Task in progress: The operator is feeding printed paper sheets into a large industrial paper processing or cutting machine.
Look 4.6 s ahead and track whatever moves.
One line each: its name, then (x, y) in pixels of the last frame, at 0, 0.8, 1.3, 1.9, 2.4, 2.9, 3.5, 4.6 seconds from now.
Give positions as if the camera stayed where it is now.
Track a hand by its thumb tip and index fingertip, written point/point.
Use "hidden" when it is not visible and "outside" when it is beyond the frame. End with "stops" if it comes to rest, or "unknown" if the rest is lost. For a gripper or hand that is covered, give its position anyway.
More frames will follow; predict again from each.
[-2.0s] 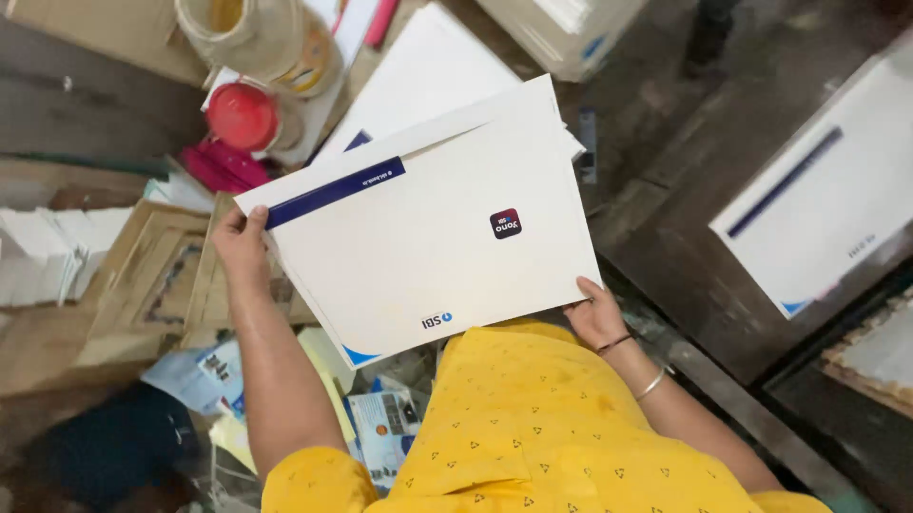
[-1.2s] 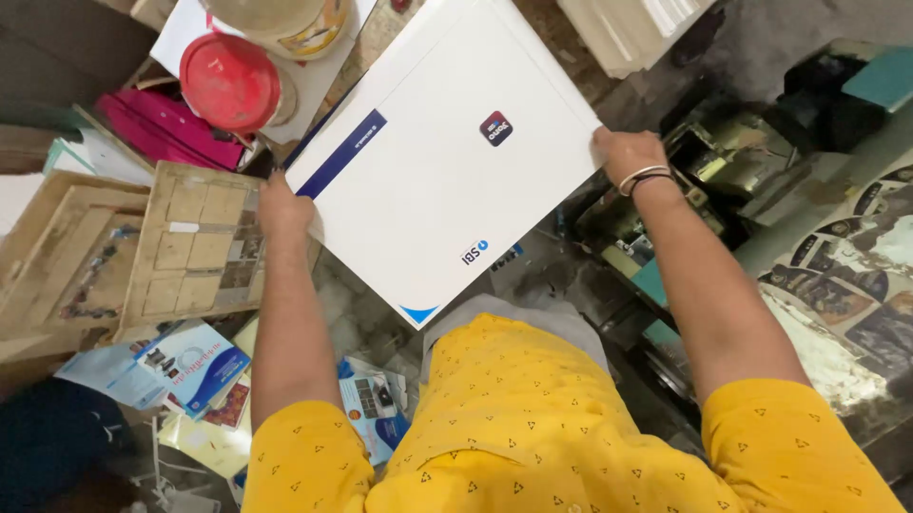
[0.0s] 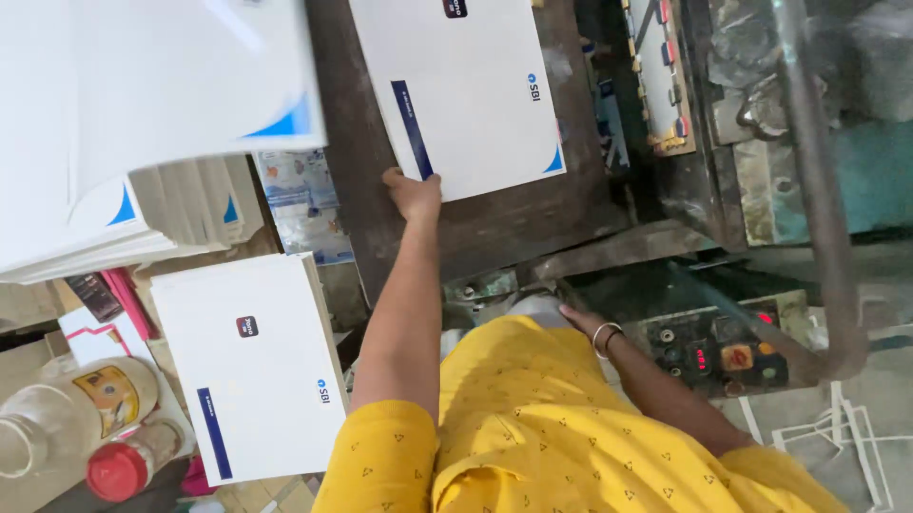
white printed SBI sheet: (464, 86) (215, 433) (232, 380) (245, 367) (245, 367) (245, 367) hidden hidden
white printed SBI sheet: (171, 71) hidden hidden hidden (494, 97) (265, 369) (123, 458) (256, 375)
white printed SBI sheet: hidden hidden hidden hidden hidden (431, 108) hidden (561, 97)
left hand: (436, 178)/(398, 174) outside (226, 466)/(212, 465) (408, 294)/(389, 264) (462, 178)/(440, 176) (165, 453)/(159, 447) (218, 471)/(198, 475) (573, 174)/(538, 152)
right hand: (563, 304)/(557, 319) (312, 307)/(311, 288) (291, 279)/(283, 275) (475, 337)/(476, 306) (539, 316)/(542, 301) (441, 303)/(438, 311) (290, 283)/(266, 269) (522, 332)/(525, 314)

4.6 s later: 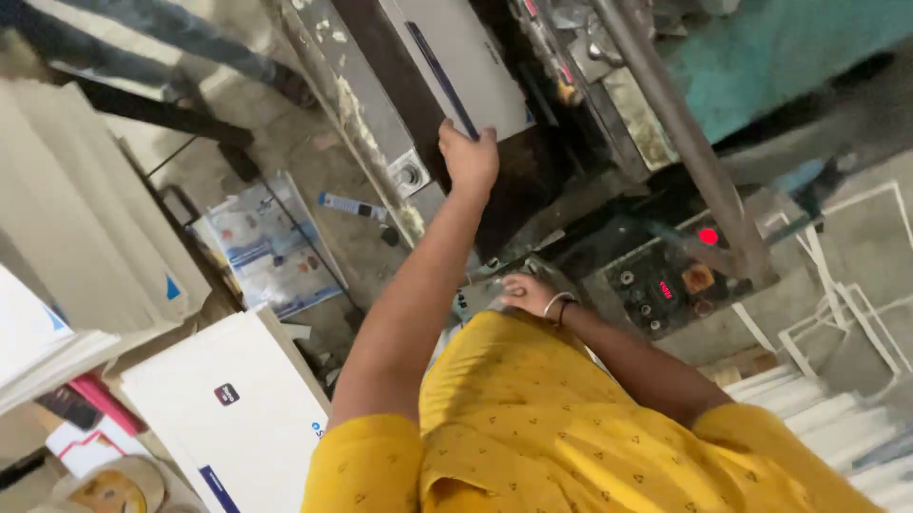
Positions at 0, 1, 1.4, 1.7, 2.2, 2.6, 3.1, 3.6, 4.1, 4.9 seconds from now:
white printed SBI sheet: (456, 64) (248, 478) (228, 446) (230, 443) (232, 444) (232, 444) (232, 444) hidden hidden hidden
white printed SBI sheet: hidden (311, 195) hidden hidden hidden (431, 72) (334, 243) (244, 457) (259, 428) (269, 457)
left hand: (487, 134)/(450, 123) outside outside outside (322, 336)/(297, 323) (447, 138)/(419, 144) (252, 351)/(244, 353) outside outside (375, 502)/outside
right hand: (503, 304)/(502, 285) (317, 358)/(315, 348) (246, 335)/(216, 323) (265, 322)/(248, 320) (469, 312)/(479, 293) (515, 306)/(514, 294) (462, 268)/(459, 275) (270, 359)/(262, 341) (259, 344)/(245, 339) (455, 342)/(444, 326)

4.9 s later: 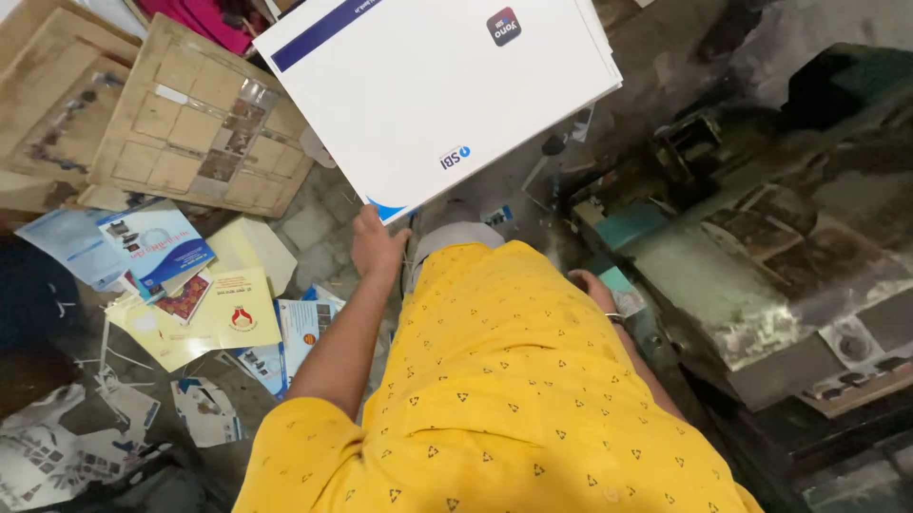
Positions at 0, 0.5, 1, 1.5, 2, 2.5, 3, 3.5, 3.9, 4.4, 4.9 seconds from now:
white printed SBI sheet: (435, 86) (438, 65) (444, 23) (444, 23) (444, 23) (444, 23) (444, 23) (444, 23) hidden hidden hidden
white printed SBI sheet: outside outside outside outside outside outside (823, 242) (480, 75) (440, 16) (444, 41) outside
left hand: (405, 228)/(369, 206) (414, 209)/(373, 192) (440, 114)/(403, 73) (448, 62)/(418, 18) (515, 46)/(510, 51) (856, 374)/(865, 347) (708, 168)/(710, 139) outside (268, 19)/outside (302, 31)/outside (804, 352)/(827, 334)
right hand: (567, 282)/(575, 265) (589, 308)/(595, 299) (583, 312)/(579, 315) (592, 341)/(590, 337) (571, 341)/(565, 347) (599, 345)/(593, 344) (606, 318)/(605, 313) (599, 191)/(582, 184) (609, 47)/(619, 22) (583, 127)/(606, 82) (589, 295)/(602, 282)

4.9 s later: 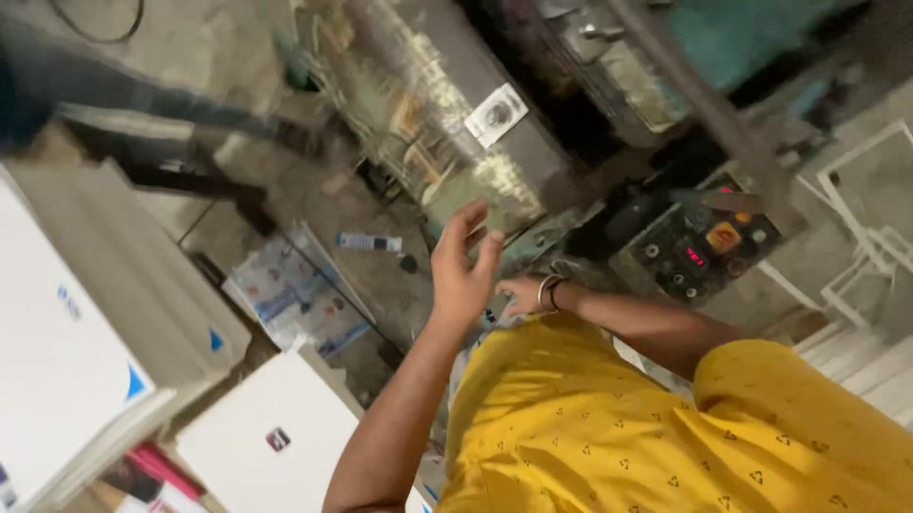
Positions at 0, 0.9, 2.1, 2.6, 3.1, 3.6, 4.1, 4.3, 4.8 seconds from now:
white printed SBI sheet: hidden (304, 415) (281, 479) (262, 445) (262, 445) (262, 445) hidden hidden hidden
white printed SBI sheet: hidden (345, 165) (345, 165) (345, 165) (375, 140) (311, 498) (262, 495) (264, 496) (251, 480)
left hand: (481, 224)/(465, 197) outside outside (504, 134)/(476, 111) (366, 247)/(347, 244) outside outside outside (337, 369)/(314, 360)
right hand: (504, 312)/(496, 286) (432, 314)/(435, 320) (355, 368)/(354, 359) (504, 305)/(517, 308) (507, 274)/(510, 276) (382, 361)/(383, 356) (275, 377)/(245, 374) (287, 361)/(275, 366) (460, 335)/(454, 321)

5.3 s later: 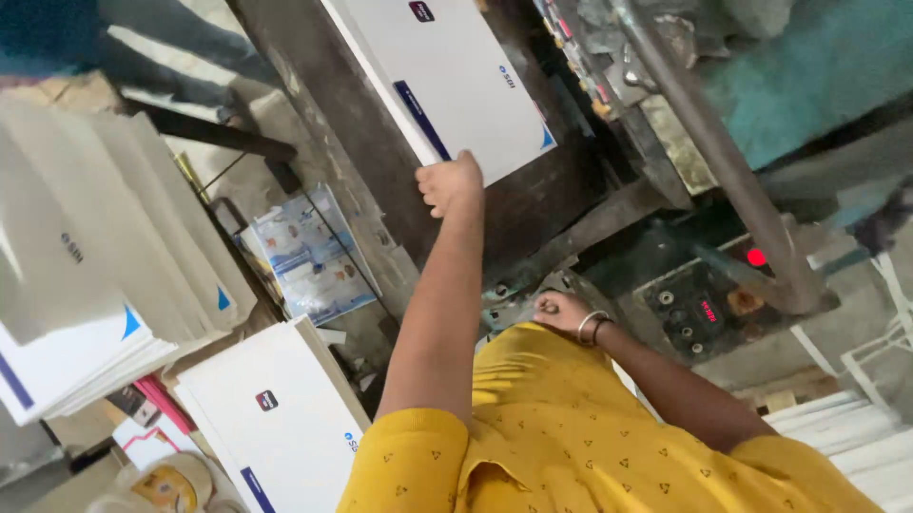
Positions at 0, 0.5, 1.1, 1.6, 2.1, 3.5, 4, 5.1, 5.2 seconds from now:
white printed SBI sheet: (449, 71) (352, 300) outside outside (227, 453) hidden hidden hidden hidden
white printed SBI sheet: hidden (338, 147) hidden hidden hidden outside (226, 497) (249, 441) (249, 441)
white printed SBI sheet: hidden hidden hidden hidden hidden hidden hidden (407, 110) (384, 127)
left hand: (469, 150)/(429, 165) (294, 348)/(286, 345) outside outside (396, 323)/(376, 296) outside outside (410, 184)/(392, 195) (380, 219)/(370, 221)
right hand: (532, 315)/(535, 305) (493, 287)/(492, 288) (291, 344)/(281, 327) (290, 340)/(284, 336) (470, 344)/(469, 324) (306, 361)/(297, 345) (286, 335)/(288, 334) (530, 316)/(534, 308) (530, 312)/(532, 307)

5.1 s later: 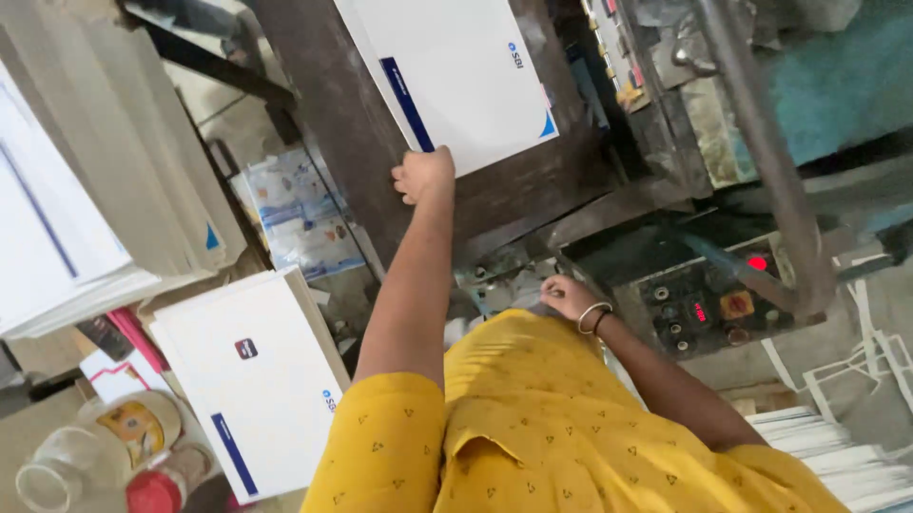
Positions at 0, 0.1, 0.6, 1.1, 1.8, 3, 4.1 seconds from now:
white printed SBI sheet: (454, 71) (424, 87) (274, 413) (236, 403) (245, 395) (245, 395) hidden
white printed SBI sheet: hidden (78, 127) (78, 127) hidden hidden (283, 342) (208, 424)
left hand: (444, 149)/(422, 159) (405, 183)/(393, 183) (179, 508)/(178, 506) (244, 489)/(229, 501) (280, 379)/(261, 376) (200, 441)/(203, 438) (235, 482)/(212, 494)
right hand: (538, 302)/(542, 295) (538, 298)/(540, 293) (395, 310)/(394, 310) (277, 306)/(257, 296) (429, 320)/(433, 312) (429, 293)/(430, 298) (318, 333)/(294, 312)

